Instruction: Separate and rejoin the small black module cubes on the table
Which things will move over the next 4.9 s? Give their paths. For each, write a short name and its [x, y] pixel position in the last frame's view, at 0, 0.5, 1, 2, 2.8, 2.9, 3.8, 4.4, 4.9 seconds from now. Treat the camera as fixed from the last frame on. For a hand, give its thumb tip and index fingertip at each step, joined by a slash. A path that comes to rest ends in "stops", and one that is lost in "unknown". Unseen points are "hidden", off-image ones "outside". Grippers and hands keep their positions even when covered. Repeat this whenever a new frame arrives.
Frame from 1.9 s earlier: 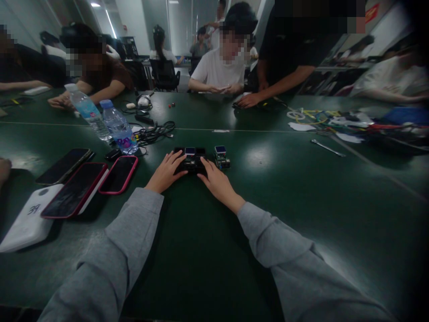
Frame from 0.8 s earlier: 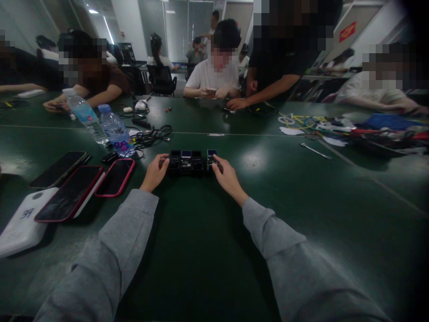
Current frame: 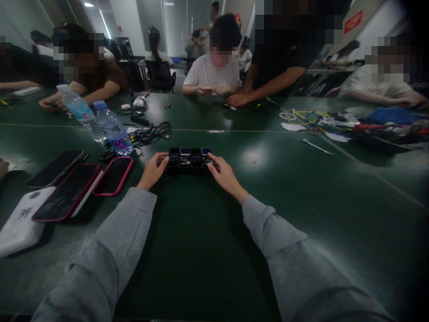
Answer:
left hand: [169, 158]/[168, 155] [169, 159]/[168, 155] [171, 161]/[168, 154] [178, 165]/[173, 153] [182, 166]/[178, 153] [178, 162]/[175, 151] [166, 160]/[168, 152] stops

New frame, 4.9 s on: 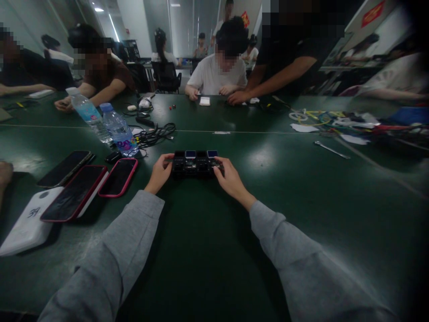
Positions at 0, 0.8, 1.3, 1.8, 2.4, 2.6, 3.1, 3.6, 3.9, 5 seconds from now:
left hand: [174, 162]/[174, 155] [174, 161]/[175, 155] [174, 159]/[174, 155] [176, 160]/[175, 153] [190, 178]/[191, 163] [190, 178]/[191, 162] [189, 176]/[192, 164] [183, 165]/[185, 158] [173, 158]/[177, 155] [170, 157]/[175, 156]
right hand: [216, 168]/[214, 158] [214, 168]/[214, 158] [210, 172]/[213, 159] [209, 177]/[214, 158] [209, 177]/[213, 158] [209, 176]/[213, 158] [208, 178]/[209, 161] [211, 171]/[211, 161] [213, 169]/[215, 166] unknown

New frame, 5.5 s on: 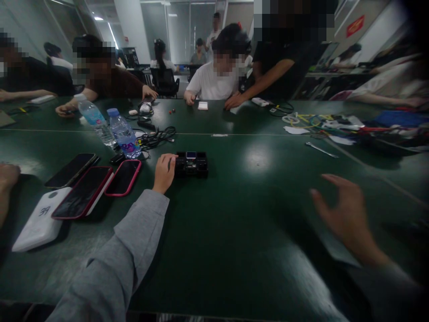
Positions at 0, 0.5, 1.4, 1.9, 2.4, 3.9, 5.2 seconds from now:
black plastic module cover: [180, 164] [180, 164] [180, 164] [180, 164] [180, 164] [186, 165] [191, 168]
circuit module with small screen: [191, 163] [191, 163] [191, 163] [191, 163] [191, 163] [196, 161] [210, 166]
black plastic module cover: [202, 164] [212, 169] hidden hidden [329, 202] [216, 158] [217, 157]
left hand: [173, 158]/[178, 157] [174, 158]/[178, 158] [174, 158]/[178, 158] [174, 158]/[179, 159] [175, 159]/[179, 158] [181, 165]/[179, 155] [186, 168]/[184, 159]

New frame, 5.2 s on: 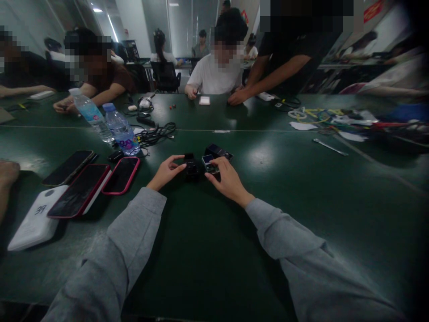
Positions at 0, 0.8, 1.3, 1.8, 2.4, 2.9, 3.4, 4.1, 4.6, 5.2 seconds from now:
black plastic module cover: [191, 165] [191, 167] [190, 167] [200, 177] hidden hidden [350, 221] [197, 162] [198, 164] [188, 157]
circuit module with small screen: [210, 165] [255, 199] [322, 215] outside hidden hidden hidden hidden hidden hidden
left hand: [185, 166]/[184, 157] [185, 166]/[183, 156] [185, 166]/[183, 157] [185, 166]/[185, 161] [183, 164]/[185, 162] [182, 163]/[185, 163] [183, 164]/[186, 164] [185, 166]/[185, 162] [209, 176]/[191, 152] [186, 167]/[184, 151]
right hand: [207, 174]/[209, 163] [263, 213]/[257, 195] unknown

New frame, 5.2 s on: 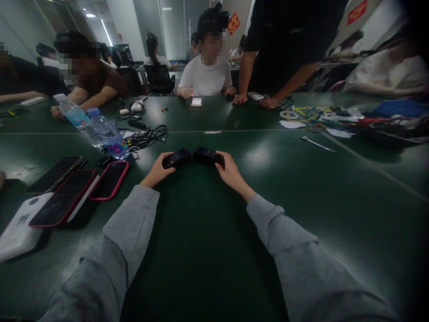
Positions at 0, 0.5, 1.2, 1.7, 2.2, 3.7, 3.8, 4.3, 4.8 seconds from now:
black plastic module cover: [208, 157] [210, 158] [213, 161] [212, 161] [212, 161] [212, 161] [211, 161] [212, 162] [219, 156]
right hand: [218, 164]/[217, 152] [217, 165]/[217, 153] [219, 167]/[219, 156] [219, 167]/[217, 156] [218, 168]/[218, 155] [216, 169]/[218, 153] [216, 169]/[217, 154] [217, 169]/[217, 155] [220, 166]/[227, 154]

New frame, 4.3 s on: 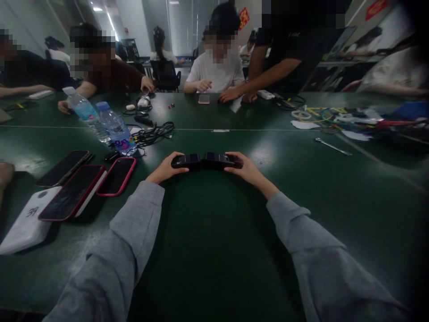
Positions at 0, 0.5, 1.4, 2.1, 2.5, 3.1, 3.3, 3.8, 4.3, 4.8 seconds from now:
black plastic module cover: [186, 161] [188, 158] [200, 162] [202, 159] [197, 148] [183, 158] stops
black plastic module cover: [221, 161] [228, 155] [231, 158] [231, 158] [230, 157] [231, 157] [231, 158] [229, 150] [218, 159] [218, 159]
left hand: [187, 170]/[184, 157] [185, 169]/[183, 149] [203, 177]/[198, 170] [203, 173]/[201, 169] [195, 169]/[194, 166] [185, 170]/[184, 166] stops
right hand: [227, 169]/[227, 154] [229, 165]/[237, 153] [230, 168]/[235, 159] [231, 168]/[236, 159] [231, 167]/[237, 158] [231, 168]/[235, 154] [233, 168]/[236, 154] [228, 165]/[235, 147] [217, 169]/[221, 157] [219, 170]/[220, 157]

